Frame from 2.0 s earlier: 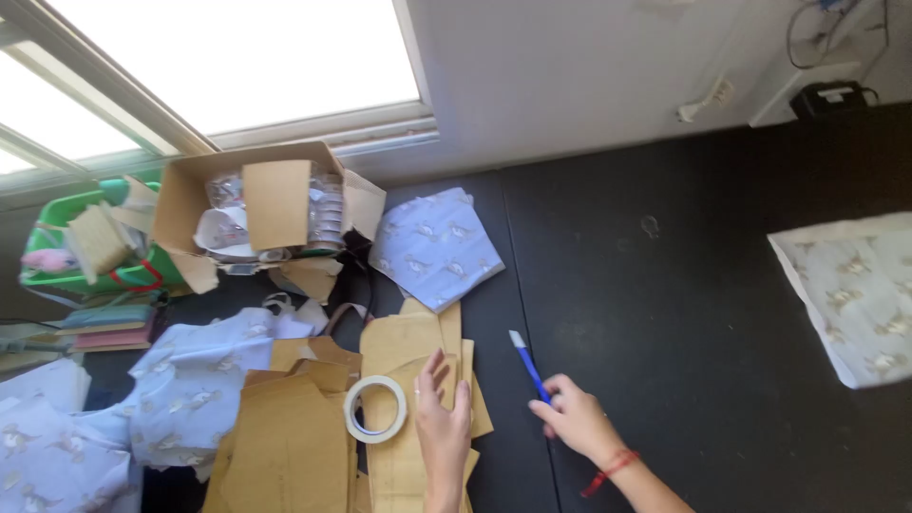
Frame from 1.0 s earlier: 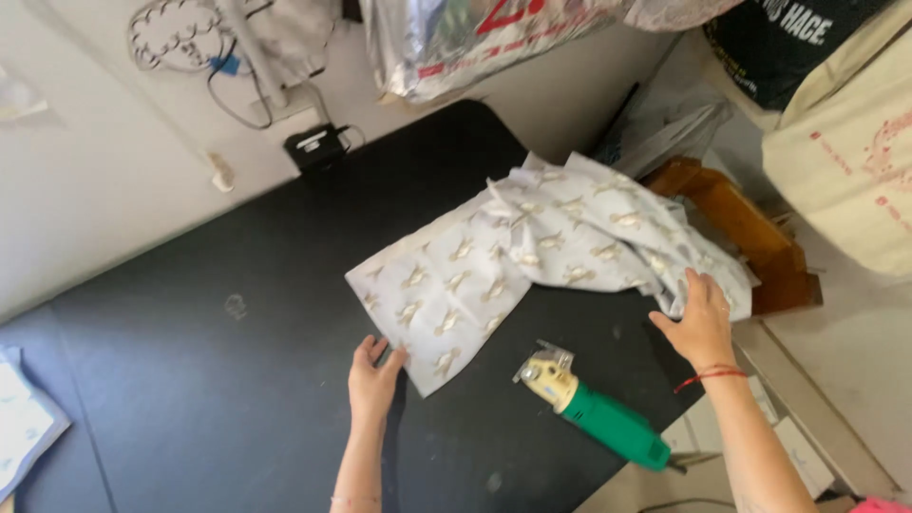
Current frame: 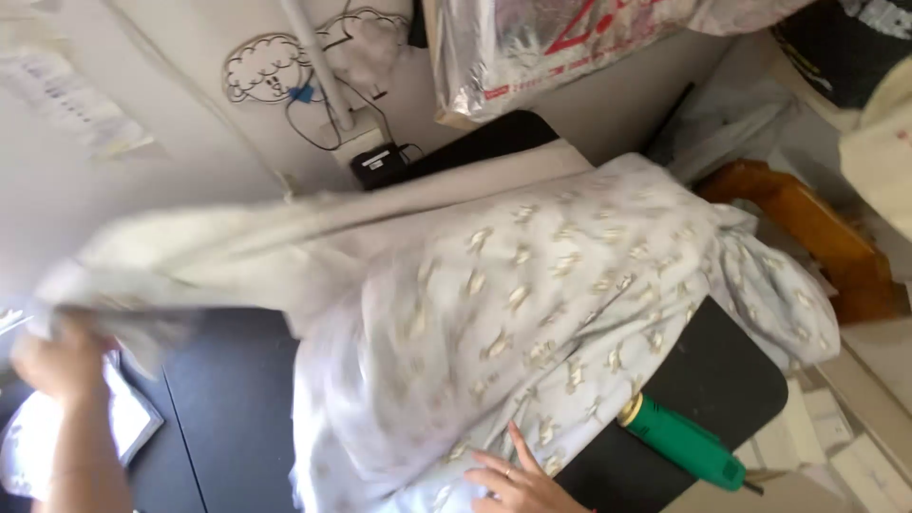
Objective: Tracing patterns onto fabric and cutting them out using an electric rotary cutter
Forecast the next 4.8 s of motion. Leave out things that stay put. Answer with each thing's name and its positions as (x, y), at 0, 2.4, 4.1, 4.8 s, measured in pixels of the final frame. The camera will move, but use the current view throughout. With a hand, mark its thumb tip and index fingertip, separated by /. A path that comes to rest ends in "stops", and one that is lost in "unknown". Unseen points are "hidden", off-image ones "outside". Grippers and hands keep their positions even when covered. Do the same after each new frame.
large grey printed fabric with white backing: (499, 299) hidden (437, 327) (365, 402)
left hand: (61, 324)/(92, 331) (761, 384)/(774, 358) outside outside

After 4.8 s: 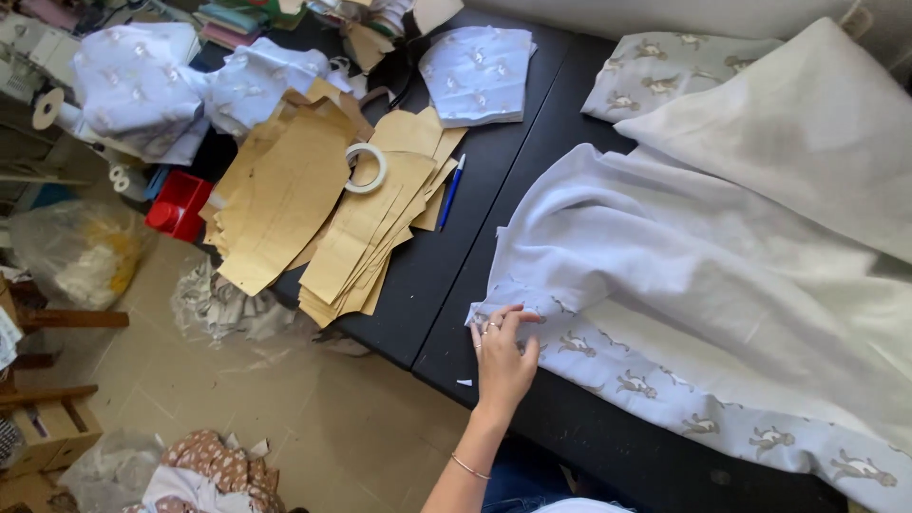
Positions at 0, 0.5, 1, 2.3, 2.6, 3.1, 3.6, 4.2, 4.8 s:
large grey printed fabric with white backing: (712, 271) (698, 274) (718, 269) (785, 258) (780, 277) (771, 328) (757, 295) (762, 288) (761, 287)
left hand: (537, 340)/(536, 321) (492, 312)/(498, 306) (565, 250)/(551, 225) (603, 128)/(577, 76) (565, 298)/(588, 259) (478, 365)/(504, 360) (524, 253)/(501, 246) (489, 297)/(477, 297) (481, 311)/(461, 292)

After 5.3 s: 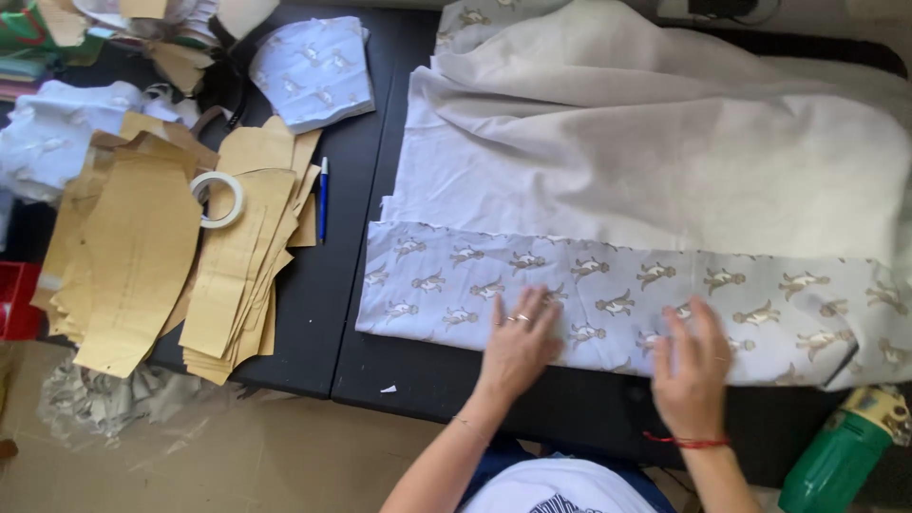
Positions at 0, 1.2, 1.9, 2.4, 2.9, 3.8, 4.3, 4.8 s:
blue pen with white cap: (322, 200) (325, 200) (269, 266) (280, 258) (272, 250) (457, 257) (564, 260) (658, 317)
tan paper pattern marked T4: hidden hidden hidden hidden hidden hidden (551, 326) (510, 310)
long curved tan paper pattern: (140, 256) (140, 256) (235, 277) (232, 277) (277, 259) stops
bunch of taped tan paper patterns: hidden outside outside outside (73, 255) (206, 279) stops
left hand: (555, 340)/(552, 302) (129, 276)/(90, 262) (59, 261)/(59, 238) (54, 269)/(69, 258) (51, 274)/(53, 258) (220, 272)/(231, 287) (384, 305)/(427, 309) (379, 292)/(376, 280)
right hand: (660, 340)/(668, 311) (327, 215)/(336, 182) (251, 243)/(252, 268) (254, 246)/(262, 255) (256, 254)/(269, 231) unknown

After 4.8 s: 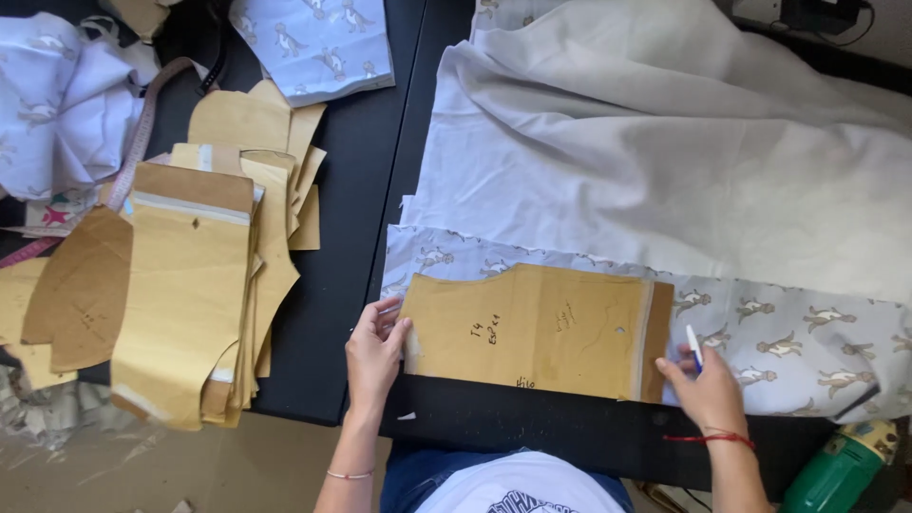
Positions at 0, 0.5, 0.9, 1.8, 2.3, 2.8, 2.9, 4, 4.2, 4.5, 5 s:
blue pen with white cap: (695, 353) (714, 327) (722, 230) (724, 290) (681, 367) (669, 369) (669, 368) (391, 301) (390, 295) (395, 274) (434, 235)
large grey printed fabric with white backing: (656, 192) (656, 192) (662, 195) (623, 204) stops
left hand: (405, 323)/(399, 306) (408, 261)/(412, 243) (437, 168)/(424, 163) (414, 230)/(408, 220) (416, 335)/(399, 331) (403, 332)/(395, 323) (419, 342)/(439, 328) (481, 346)/(444, 324) (487, 362)/(451, 344) (480, 364)/(455, 345) (492, 366)/(480, 323)
right hand: (658, 363)/(674, 354) (694, 330)/(692, 322) (717, 230)/(721, 236) (702, 299)/(713, 292) (647, 368)/(665, 368) (634, 378)/(656, 378) (634, 376)/(655, 375) (368, 330)/(374, 329) (369, 320)/(376, 315) (374, 295)/(378, 291) (401, 249)/(401, 248)

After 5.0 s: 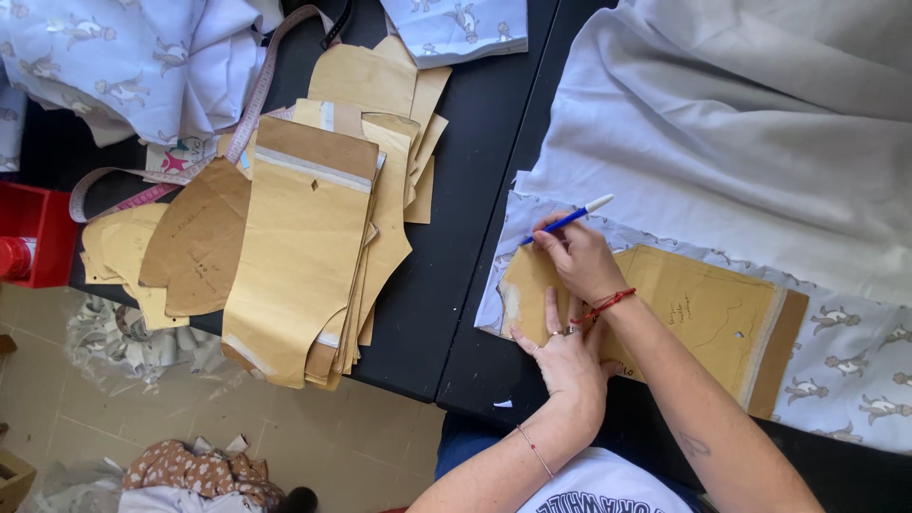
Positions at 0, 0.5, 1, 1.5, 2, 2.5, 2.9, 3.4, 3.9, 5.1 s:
blue pen with white cap: (566, 221) (600, 251) (710, 250) (875, 320) (808, 402) (842, 495) (848, 477) stops
tan paper pattern marked T4: (658, 316) (658, 316) (658, 316) (658, 316) (658, 316) (729, 343) outside outside outside hidden
left hand: (615, 366)/(601, 319) (630, 363)/(612, 301) (644, 322)/(646, 303) (689, 349)/(693, 292) (772, 424)/(817, 346) (848, 416)/(855, 394) outside outside outside (787, 440)/(818, 434)
right hand: (534, 234)/(532, 232) (585, 246)/(579, 242) (698, 244)/(691, 248) (859, 303)/(853, 298) (844, 385)/(845, 373) (858, 497)/outside outside outside outside outside

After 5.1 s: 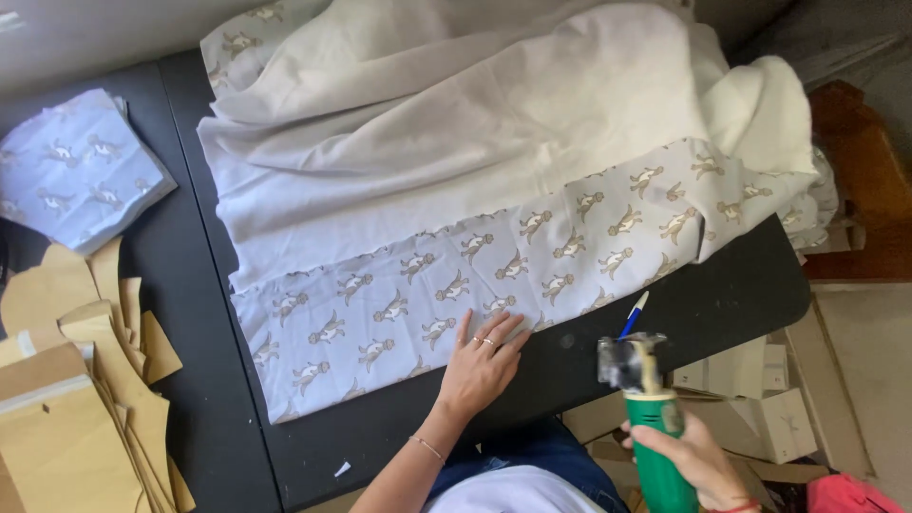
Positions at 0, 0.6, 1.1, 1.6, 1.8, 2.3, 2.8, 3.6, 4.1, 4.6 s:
green electric rotary cutter: (653, 427) (591, 396) (572, 352) (545, 287) (542, 266) (573, 197) (519, 200) (425, 227) (381, 213) (363, 231)
left hand: (517, 350)/(527, 332) (509, 345)/(518, 328) (506, 348)/(514, 331) (504, 348)/(511, 334) (500, 345)/(509, 334) (494, 338)/(496, 338) (394, 337)/(391, 322) (380, 347)/(374, 330) (375, 349)/(369, 336) (372, 351)/(369, 337)
right hand: (638, 426)/(635, 411) (560, 384)/(578, 370) (540, 340)/(560, 319) (508, 277)/(529, 266) (510, 258)/(522, 251) (572, 225)/(554, 205) (522, 226)/(508, 209) (414, 264)/(406, 230) (394, 239)/(377, 221) (373, 252)/(357, 240)

